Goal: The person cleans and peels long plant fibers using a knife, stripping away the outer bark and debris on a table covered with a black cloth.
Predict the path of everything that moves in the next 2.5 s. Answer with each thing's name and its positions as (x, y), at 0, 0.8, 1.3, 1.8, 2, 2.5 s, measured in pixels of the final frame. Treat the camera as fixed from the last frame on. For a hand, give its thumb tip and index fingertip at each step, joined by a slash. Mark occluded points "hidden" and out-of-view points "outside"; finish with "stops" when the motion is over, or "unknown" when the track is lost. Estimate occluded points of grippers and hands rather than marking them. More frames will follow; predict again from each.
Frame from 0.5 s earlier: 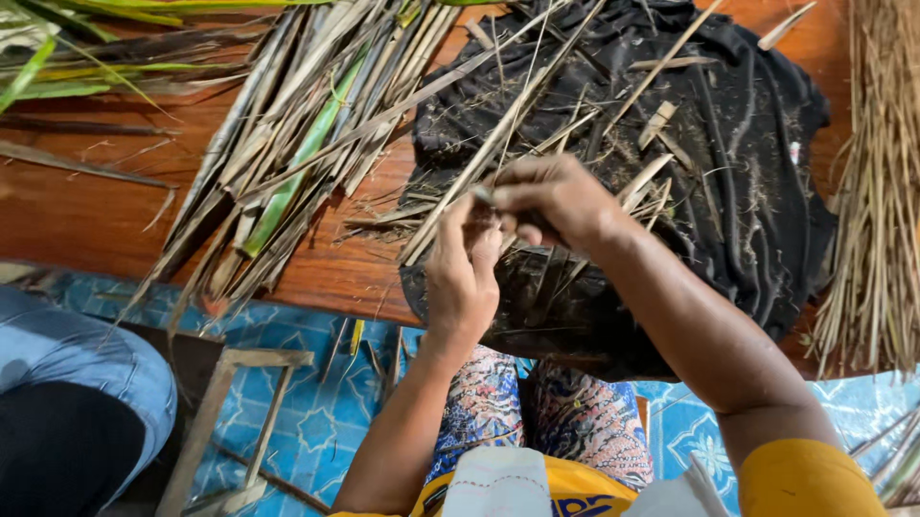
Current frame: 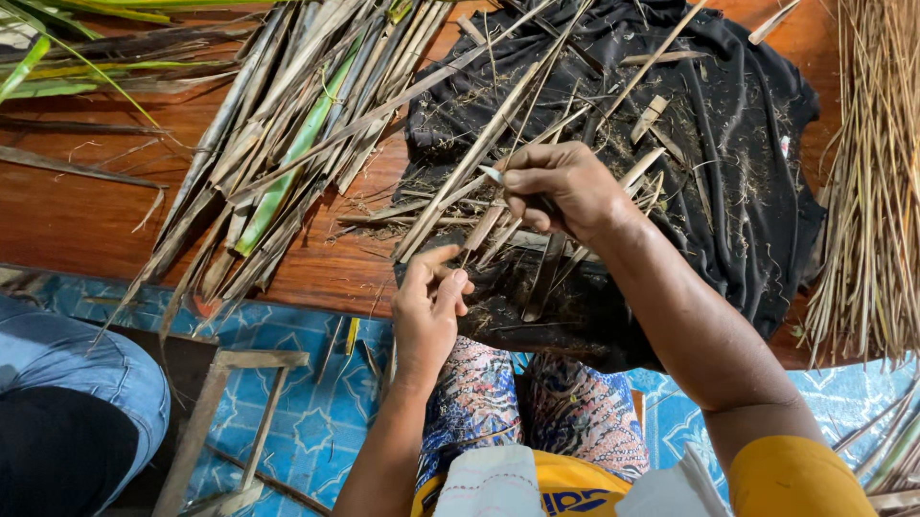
small knife blade: (493, 174) (487, 184) (460, 244) (484, 188) (514, 144) (467, 232)
thin long plant fiber: (520, 129) (511, 131) (475, 124) (498, 140) (515, 127) (480, 157)
left hand: (460, 271)/(454, 252) (468, 254)/(466, 245) (444, 251)/(445, 249) (463, 262)/(463, 262) stops
right hand: (505, 177)/(502, 180) (504, 185)/(485, 183) (473, 244)/(448, 235) (502, 191)/(480, 182) (531, 146)/(506, 129) (483, 228)/(461, 229)

